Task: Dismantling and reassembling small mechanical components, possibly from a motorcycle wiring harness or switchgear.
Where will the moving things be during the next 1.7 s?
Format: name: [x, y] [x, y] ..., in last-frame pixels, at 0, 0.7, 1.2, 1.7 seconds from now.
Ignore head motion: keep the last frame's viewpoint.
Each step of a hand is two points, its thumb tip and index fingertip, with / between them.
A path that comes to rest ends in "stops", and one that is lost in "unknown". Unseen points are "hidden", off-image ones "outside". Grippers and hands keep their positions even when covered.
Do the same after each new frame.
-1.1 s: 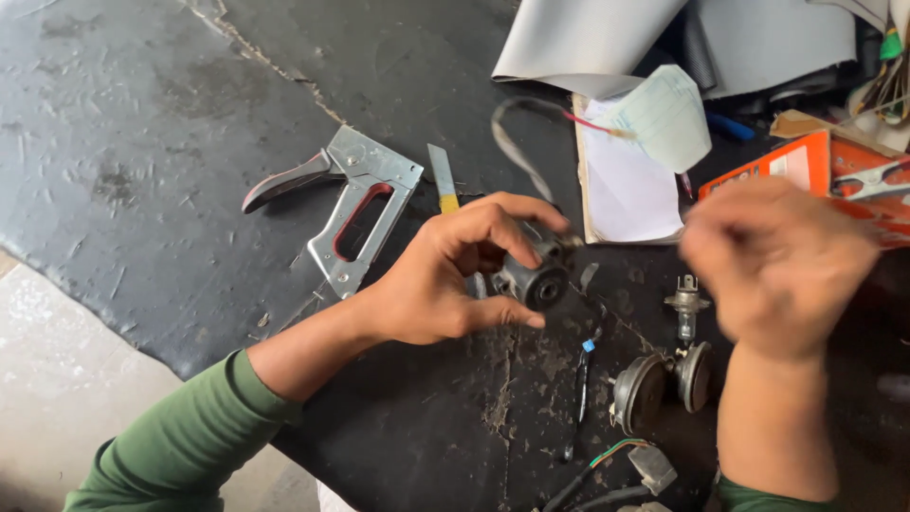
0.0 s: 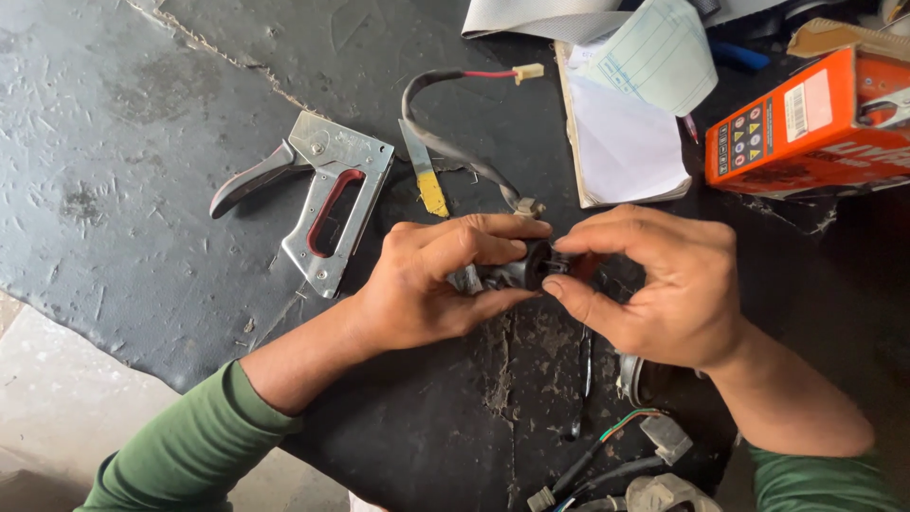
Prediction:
black ignition switch with cable: [515, 265] [516, 270] [525, 253] [486, 214]
left hand: [528, 300]/[511, 251] [524, 309]/[516, 258] [521, 283]/[516, 251] [500, 242]/[498, 204]
right hand: [553, 276]/[568, 244] [550, 273]/[552, 266] [544, 264]/[556, 257] [600, 218]/[608, 228]

